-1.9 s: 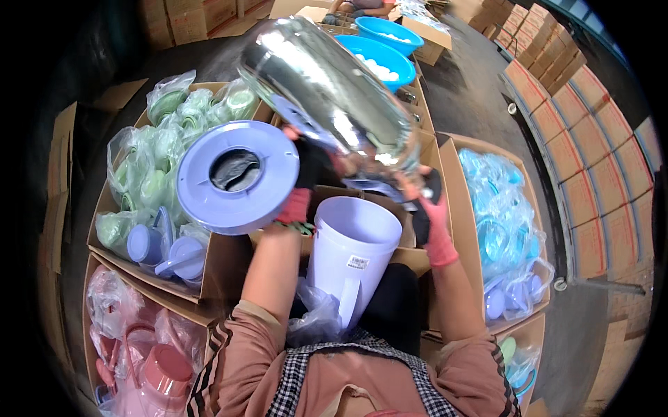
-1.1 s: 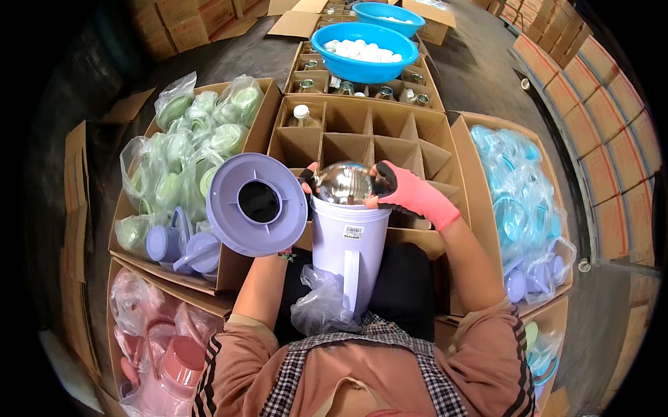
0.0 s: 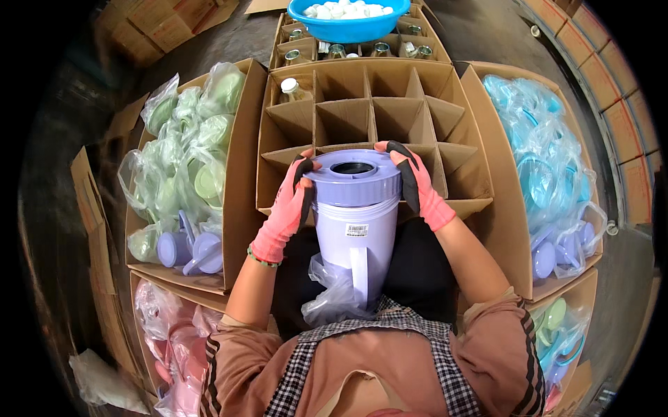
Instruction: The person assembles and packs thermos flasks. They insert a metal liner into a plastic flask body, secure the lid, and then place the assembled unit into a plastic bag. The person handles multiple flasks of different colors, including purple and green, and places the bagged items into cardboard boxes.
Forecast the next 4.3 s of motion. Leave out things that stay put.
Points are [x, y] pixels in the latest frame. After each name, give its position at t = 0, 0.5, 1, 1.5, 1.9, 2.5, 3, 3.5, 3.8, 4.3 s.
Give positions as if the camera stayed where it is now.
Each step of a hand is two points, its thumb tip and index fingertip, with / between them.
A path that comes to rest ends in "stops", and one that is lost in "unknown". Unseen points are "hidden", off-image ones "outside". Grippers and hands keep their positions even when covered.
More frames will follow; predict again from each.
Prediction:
purple thermos flask body: [356, 245] [357, 251] [355, 260] [370, 253] [360, 251] [362, 251] [362, 248] [356, 252] [358, 255] [354, 278]
purple round base cap: [353, 175] [354, 185] [352, 194] [364, 187] [356, 190] [353, 194] [363, 186] [359, 195] [363, 198] [371, 227]
left hand: [310, 177]/[315, 162] [332, 230]/[323, 181] [330, 234]/[321, 197] [355, 219]/[344, 182] [334, 218]/[331, 181] [354, 243]/[329, 192] [323, 181]/[318, 167] [316, 181]/[322, 169] [322, 194]/[324, 177] [325, 210]/[344, 185]
right hand: [394, 150]/[378, 147] [388, 226]/[390, 184] [381, 237]/[380, 196] [409, 140]/[395, 142] [387, 184]/[386, 162] [400, 168]/[391, 154] [401, 159]/[388, 165] [393, 176]/[388, 175] [389, 168]/[384, 166] [380, 214]/[383, 189]

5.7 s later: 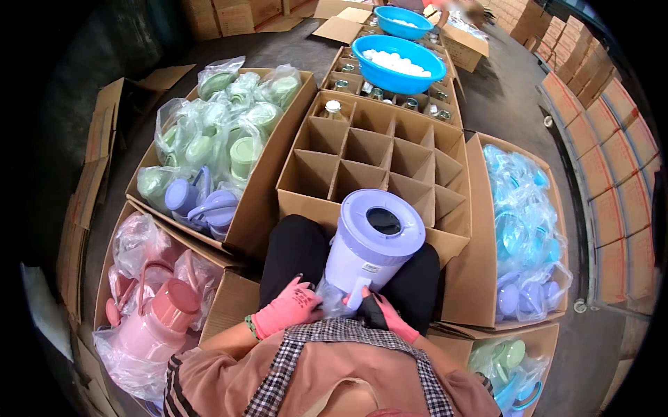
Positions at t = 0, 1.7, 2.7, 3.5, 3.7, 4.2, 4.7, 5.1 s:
purple thermos flask body: [360, 266] [360, 244] [364, 217] [337, 223] [338, 241] [345, 205] [376, 265] [380, 256]
purple round base cap: [382, 223] [382, 223] [374, 173] [383, 148] [425, 167] hidden hidden hidden
clear plastic bag: [332, 299] [341, 141] [371, 200] [384, 180] [387, 212] [382, 257] [363, 272] [374, 270]
left hand: [319, 312]/[315, 296] [252, 106]/[268, 97] [369, 267]/[369, 270] [317, 278]/[314, 253] [259, 266]/[268, 264] [315, 271]/[294, 182] [317, 225]/[325, 182] [187, 174]/[177, 175]
right hand: [362, 288]/[348, 297] [422, 206]/[417, 197] [395, 235]/[396, 228] [338, 245]/[322, 231] [393, 212]/[385, 184] [424, 234]/[444, 212] [394, 275]/[401, 250] [375, 262]/[381, 241]

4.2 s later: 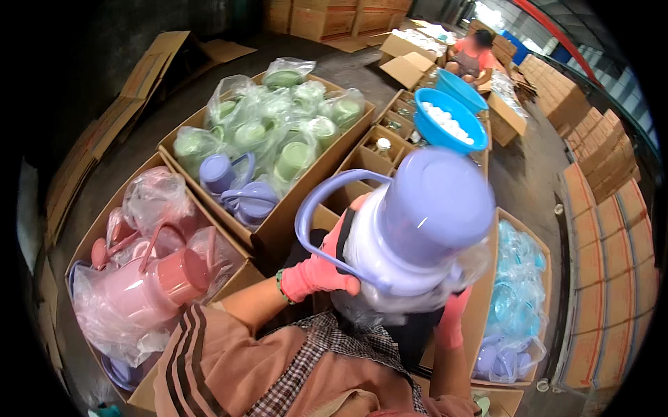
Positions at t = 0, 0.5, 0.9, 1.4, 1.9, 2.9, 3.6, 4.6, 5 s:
purple thermos flask body: [407, 240] [390, 298] [395, 291] [388, 277] [373, 261] [200, 80] [192, 145] stops
clear plastic bag: [402, 292] [366, 301] [376, 301] [371, 291] [368, 282] [193, 107] hidden hidden hidden
green thermos flask body: [193, 146] [193, 146] [193, 146] [193, 141] [157, 120] [122, 216] [133, 214] [417, 114] [466, 281]
clear plastic bag: [191, 141] [191, 141] [191, 141] [190, 139] [164, 123] [116, 212] [126, 208] [412, 101] [485, 252]
left hand: [362, 288]/[360, 205] [369, 248]/[388, 215] [226, 152]/[215, 148] [217, 141]/[210, 144] [119, 125]/[124, 129] [84, 299]/[75, 302] [92, 300]/[79, 299] outside [497, 271]/[485, 211]
right hand: [438, 282]/[458, 268] [397, 312]/[408, 292] [384, 295]/[393, 278] [379, 285]/[385, 272] [398, 261]/[398, 248] [242, 88]/[242, 86] [234, 160]/[243, 152] [389, 261]/[449, 212] [425, 285]/[418, 272]

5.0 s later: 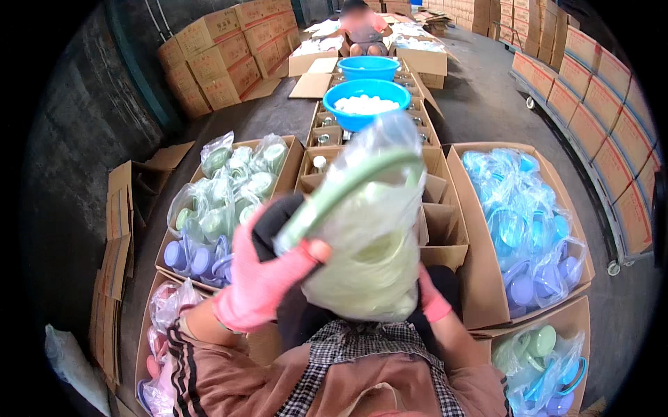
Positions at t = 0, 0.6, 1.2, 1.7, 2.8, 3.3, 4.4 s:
green thermos flask body: [365, 255] [339, 272] [356, 280] [367, 289] [352, 284] stops
clear plastic bag: [371, 219] [304, 246] [299, 291] [319, 296] [329, 236] [317, 224] [311, 239]
green cup lid: hidden hidden hidden hidden [343, 220] [334, 221] [319, 213]
left hand: [325, 247]/[304, 200] [308, 326]/[307, 309] [295, 231]/[297, 219] [358, 236]/[367, 240] [323, 204]/[335, 207] [276, 196]/[310, 195] [270, 187]/[310, 182]
right hand: [403, 261]/[393, 253] [372, 318]/[385, 271] [419, 295]/[415, 256] [422, 240]/[418, 238] [371, 197]/[347, 213] [361, 200]/[343, 214] [348, 207]/[336, 199]

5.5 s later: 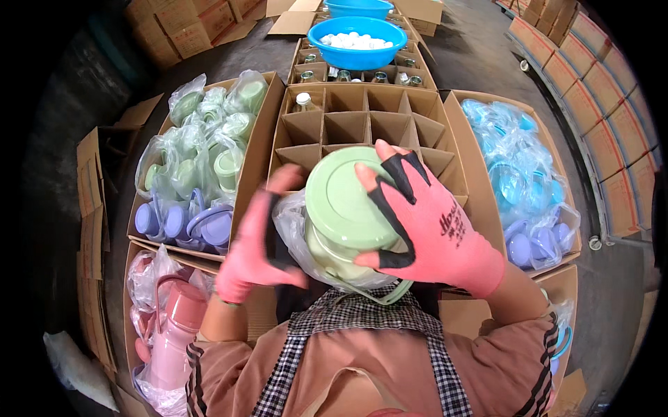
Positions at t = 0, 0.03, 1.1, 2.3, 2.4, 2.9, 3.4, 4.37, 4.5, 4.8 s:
green thermos flask body: [350, 255] [347, 257] [380, 231] [412, 211] [410, 219] [412, 220] [362, 230] [351, 202] [337, 215] [345, 210]
clear plastic bag: [292, 224] [302, 247] [327, 211] [379, 203] [380, 193] [390, 195] [276, 190] [300, 210] [297, 214] [308, 247]
green cup lid: [353, 198] [349, 198] [416, 175] [469, 275] [444, 298] [464, 305] [452, 300] hidden hidden hidden
green round base cap: hidden hidden hidden [368, 163] [372, 158] [372, 159] [306, 184] [347, 146] [323, 168] [339, 159]
left hand: [310, 282]/[290, 173] [324, 283]/[299, 177] [365, 262]/[349, 182] [350, 182]/[369, 191] [339, 171]/[353, 176] [355, 149]/[361, 152] [170, 156]/[174, 153] [363, 297]/[367, 286] [351, 281]/[352, 260] [302, 172]/[305, 149]
right hand: [367, 254]/[367, 172] [364, 256]/[371, 173] [426, 277]/[437, 247] [474, 197]/[465, 186] [470, 218]/[462, 209] [486, 217]/[481, 202] [437, 231]/[432, 223] [356, 273]/[369, 250] [353, 284]/[357, 265] [404, 250]/[394, 250]

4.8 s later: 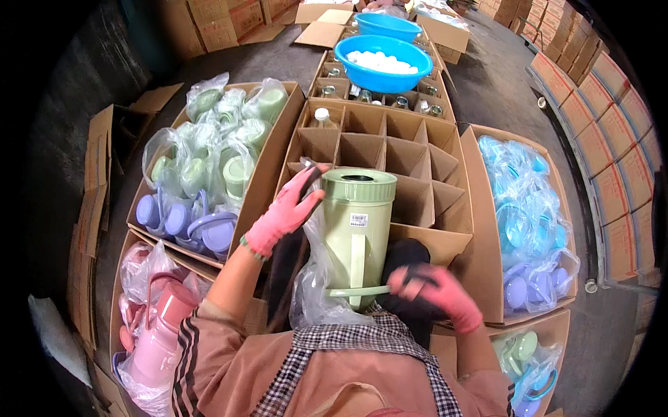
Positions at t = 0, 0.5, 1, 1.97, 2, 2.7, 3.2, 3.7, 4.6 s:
green round base cap: [358, 183] [350, 185] [362, 182] [329, 143] [327, 143] [301, 143] [266, 171] [251, 159] [278, 199]
silver flask liner: [322, 120] [322, 120] [322, 120] [322, 120] [322, 120] [324, 109] [328, 97] [323, 105] [364, 199]
left hand: [319, 192]/[325, 169] [289, 153]/[297, 154] [344, 182]/[343, 169] [319, 149]/[319, 147] [317, 150]/[316, 149] [289, 154]/[288, 150] [273, 151]/[288, 138] [262, 138]/[286, 125] [299, 177]/[318, 178]
right hand: [409, 287]/[398, 284] [408, 175]/[412, 171] [397, 165]/[394, 165] [329, 145]/[330, 123] [324, 143]/[329, 125] [326, 126]/[329, 117] [370, 82]/[383, 71] [381, 176]/[387, 152] [376, 214]/[373, 197]

